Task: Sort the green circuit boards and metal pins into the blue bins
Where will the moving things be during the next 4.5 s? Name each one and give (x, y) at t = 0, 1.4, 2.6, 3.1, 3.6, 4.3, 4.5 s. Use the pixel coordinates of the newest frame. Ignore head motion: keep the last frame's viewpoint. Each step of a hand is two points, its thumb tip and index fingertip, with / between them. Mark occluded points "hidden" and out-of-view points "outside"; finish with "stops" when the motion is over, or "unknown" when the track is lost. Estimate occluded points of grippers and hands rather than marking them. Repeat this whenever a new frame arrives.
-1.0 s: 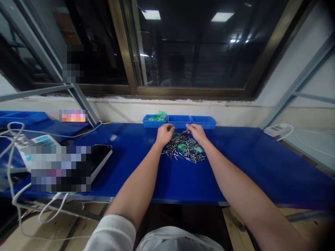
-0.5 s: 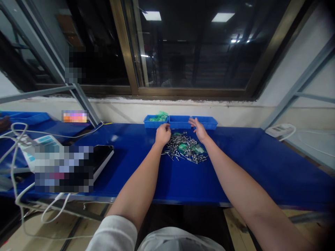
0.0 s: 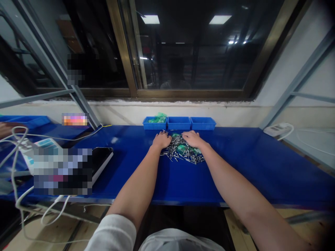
left hand: (170, 136)/(169, 134) (181, 136)/(182, 133) (171, 131)/(174, 129) (173, 133)/(174, 130) (175, 135)/(176, 132) (178, 136)/(180, 132) (180, 135)/(182, 134)
right hand: (183, 135)/(180, 135) (182, 134)/(180, 135) (196, 126)/(196, 121) (193, 130)/(192, 123) (187, 135)/(185, 137) (183, 135)/(183, 136) (181, 133)/(181, 135)

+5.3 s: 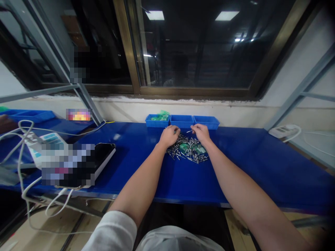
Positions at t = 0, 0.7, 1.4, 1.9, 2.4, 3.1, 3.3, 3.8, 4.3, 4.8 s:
metal pin: (189, 131) (199, 121) hidden hidden hidden hidden hidden hidden hidden hidden
left hand: (179, 130)/(179, 131) (173, 132)/(173, 128) (166, 131)/(169, 127) (166, 134)/(169, 132) (170, 132)/(173, 130) (181, 133)/(183, 133) (181, 132)/(182, 130) (165, 129)/(167, 126) (166, 130)/(167, 129) (169, 131)/(169, 130)
right hand: (191, 126)/(192, 131) (202, 121)/(201, 121) (191, 135)/(192, 135) (187, 138)/(188, 137) (187, 135)/(187, 134) (186, 132)/(186, 131) (188, 129)/(187, 132) (199, 123)/(200, 119) (187, 133)/(188, 130) (186, 133)/(187, 133)

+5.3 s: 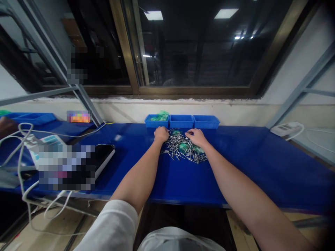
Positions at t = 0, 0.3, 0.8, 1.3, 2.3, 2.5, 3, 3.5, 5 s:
metal pin: hidden (180, 131) (182, 132) (191, 124) hidden hidden hidden hidden hidden
left hand: (167, 133)/(167, 132) (175, 132)/(176, 134) (179, 132)/(180, 134) (176, 129)/(176, 130) (180, 136)/(174, 131) (181, 136)/(175, 132) (182, 134)/(175, 132) (185, 137)/(177, 133) (183, 133)/(183, 133)
right hand: (186, 133)/(187, 133) (185, 133)/(184, 130) (185, 132)/(185, 132) (194, 125)/(193, 124) (182, 137)/(183, 135) (182, 136)/(182, 137) (183, 137)/(183, 137) (184, 137)/(184, 138) (184, 129)/(186, 130)

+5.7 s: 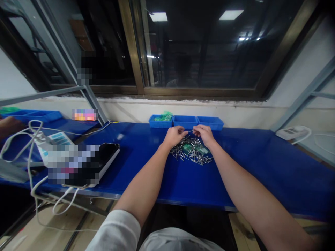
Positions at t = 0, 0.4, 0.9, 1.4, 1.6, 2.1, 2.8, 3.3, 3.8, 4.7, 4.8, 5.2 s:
metal pin: (191, 131) (200, 122) hidden hidden hidden hidden hidden hidden hidden hidden hidden hidden
metal pin: hidden hidden hidden hidden hidden hidden (187, 133) (198, 123) hidden hidden hidden hidden
left hand: (187, 132)/(185, 131) (181, 131)/(181, 129) (179, 133)/(179, 130) (182, 136)/(182, 133) (183, 136)/(183, 134) (183, 136)/(183, 134) (184, 133)/(185, 136) (181, 132)/(181, 131) (177, 133)/(178, 131) (184, 137)/(186, 135) stops
right hand: (194, 128)/(193, 131) (203, 123)/(203, 122) (198, 132)/(197, 129) (189, 140)/(189, 140) (189, 139)/(188, 139) (189, 136)/(188, 138) (189, 131)/(190, 133) (196, 126)/(196, 124) (193, 134)/(192, 132) (186, 139)/(186, 139) (187, 138)/(187, 139) (188, 134)/(187, 136)

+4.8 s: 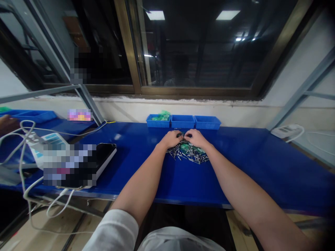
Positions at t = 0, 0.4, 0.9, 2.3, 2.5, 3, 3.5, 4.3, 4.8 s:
metal pin: hidden hidden hidden hidden hidden hidden (186, 130) (196, 123) hidden
left hand: (182, 136)/(184, 135) (183, 136)/(185, 135) (182, 132)/(182, 130) (176, 128)/(175, 127) (176, 129)/(175, 128) (177, 130)/(174, 127) (183, 132)/(182, 131) (178, 128)/(178, 127) (167, 130)/(167, 130)
right hand: (185, 137)/(184, 138) (186, 133)/(184, 135) (186, 132)/(187, 134) (189, 135)/(188, 133) (188, 136)/(187, 133) (188, 136)/(187, 133) (188, 130)/(186, 131) (197, 124)/(198, 122) (193, 131)/(192, 127)

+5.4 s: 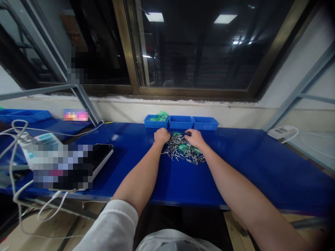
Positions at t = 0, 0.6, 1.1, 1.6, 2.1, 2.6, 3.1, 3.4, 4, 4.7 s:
left hand: (169, 134)/(169, 134) (181, 134)/(183, 134) (172, 129)/(173, 129) (177, 133)/(176, 131) (181, 138)/(179, 136) (181, 138)/(180, 137) (181, 138)/(179, 137) (181, 138)/(180, 137) (182, 136)/(182, 136) (179, 133)/(179, 130)
right hand: (185, 136)/(184, 133) (184, 134)/(183, 133) (189, 128)/(187, 126) (188, 133)/(188, 130) (184, 138)/(183, 137) (184, 138)/(184, 138) (184, 139)/(184, 140) (185, 138)/(185, 140) (183, 133)/(182, 134) (188, 124)/(189, 132)

